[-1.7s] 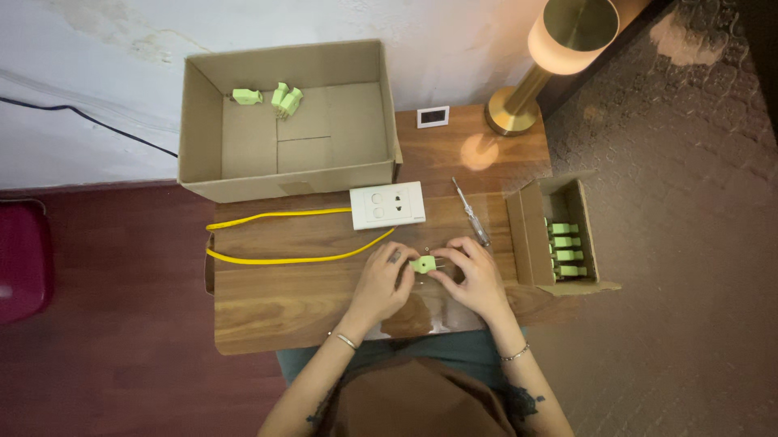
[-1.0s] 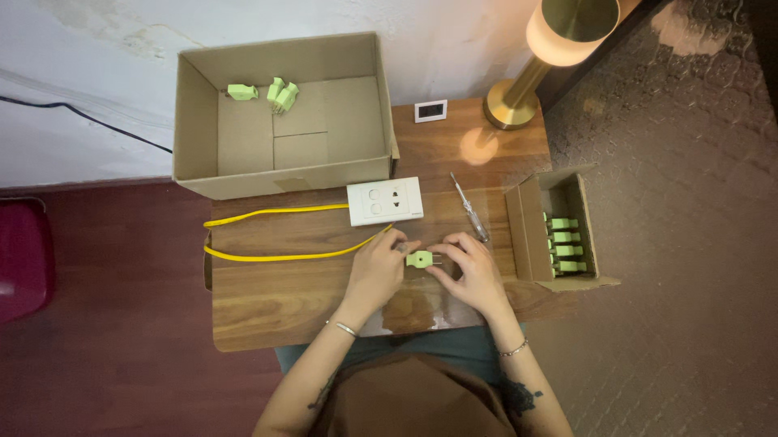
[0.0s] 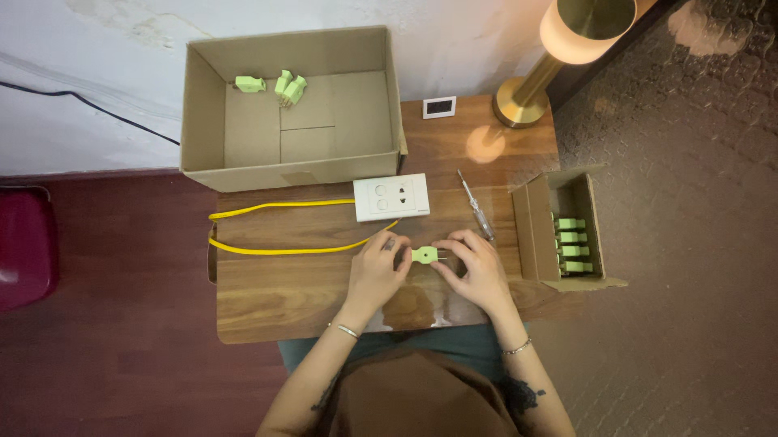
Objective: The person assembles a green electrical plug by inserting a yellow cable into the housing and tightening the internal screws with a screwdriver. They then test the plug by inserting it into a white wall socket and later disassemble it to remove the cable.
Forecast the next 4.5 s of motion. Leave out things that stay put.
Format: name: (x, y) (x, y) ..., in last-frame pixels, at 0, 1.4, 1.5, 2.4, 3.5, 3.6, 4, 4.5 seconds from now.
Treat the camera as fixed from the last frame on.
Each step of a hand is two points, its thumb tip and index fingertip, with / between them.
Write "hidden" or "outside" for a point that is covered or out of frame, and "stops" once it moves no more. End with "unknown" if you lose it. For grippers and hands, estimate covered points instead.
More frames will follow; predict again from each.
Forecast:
green electrical plug: (425, 255) (427, 254) (427, 253) (418, 239) (424, 247) (424, 247) (417, 241) (408, 234)
clear-handled screwdriver: (477, 206) (477, 206) (477, 206) (477, 206) (477, 206) (477, 206) (475, 207) (469, 237)
left hand: (407, 252)/(408, 249) (417, 268)/(427, 257) (415, 267)/(427, 256) (410, 243)/(418, 236) (416, 251)/(426, 242) (416, 250)/(426, 241) (411, 245)/(420, 236) (398, 241)/(406, 232)
right hand: (435, 266)/(436, 247) (446, 253)/(440, 241) (452, 247)/(443, 240) (442, 243)/(441, 243) (432, 249)/(430, 246) (436, 247)/(435, 243) (477, 229)/(489, 222) (481, 247)/(482, 239)

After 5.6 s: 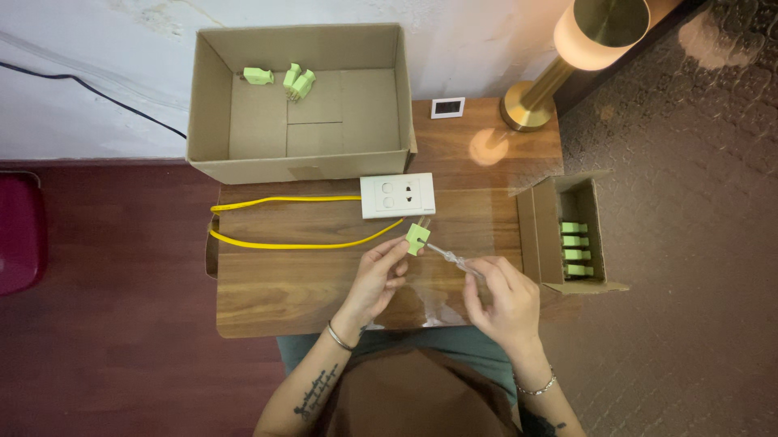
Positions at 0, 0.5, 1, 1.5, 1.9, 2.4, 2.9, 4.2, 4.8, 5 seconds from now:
right hand: (471, 275)/(466, 266) (465, 271)/(466, 257) (456, 270)/(459, 258) (458, 271)/(454, 256) (456, 269)/(460, 256) (455, 268)/(457, 258) (457, 269)/(459, 261) (457, 272)/(460, 268) (452, 263)/(463, 272) (454, 268)/(460, 259)

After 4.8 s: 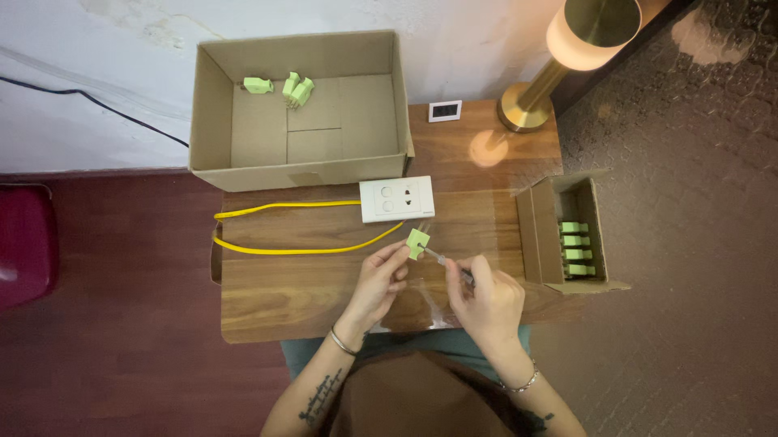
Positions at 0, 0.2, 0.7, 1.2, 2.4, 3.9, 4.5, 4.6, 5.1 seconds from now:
right hand: (450, 265)/(461, 273) (452, 270)/(458, 261) (456, 272)/(457, 265) (446, 266)/(457, 266) (445, 274)/(446, 267) (443, 272)/(444, 267) (439, 267)/(445, 266) (439, 266)/(446, 265) (447, 265)/(452, 265)

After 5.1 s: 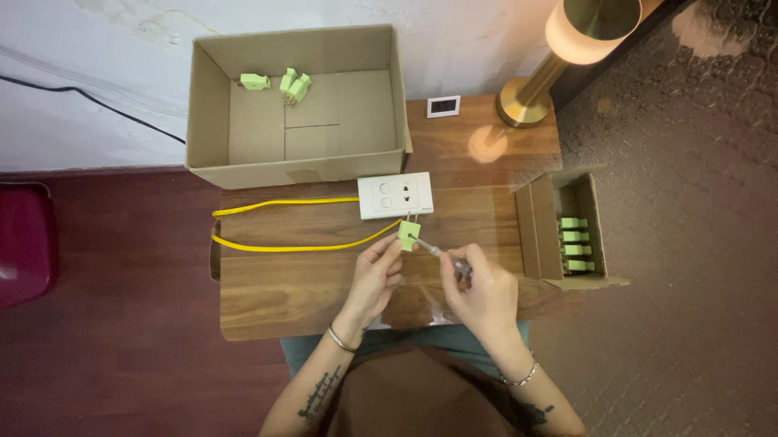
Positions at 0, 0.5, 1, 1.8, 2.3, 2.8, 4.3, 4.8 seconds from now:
green electrical plug: (408, 234) (411, 240) (444, 242) hidden hidden hidden (571, 216) (571, 216)
clear-handled screwdriver: (441, 255) (478, 235) (464, 218) stops
green electrical plug: (299, 86) (299, 86) (299, 86) (299, 86) (299, 86) (299, 86) (334, 86) (387, 192)
left hand: (403, 242)/(410, 229) (411, 249)/(416, 238) (447, 245)/(442, 233) (559, 207)/(565, 205) (562, 208)/(565, 212) (561, 206)/(563, 212) (334, 89)/(327, 75) (397, 205)/(392, 176)
right hand: (446, 262)/(451, 261) (477, 243)/(484, 239) (468, 234)/(480, 229) (477, 239)/(481, 228) (478, 240)/(484, 231) (482, 241)/(488, 233) (478, 227)/(479, 223) (476, 230)/(478, 226)

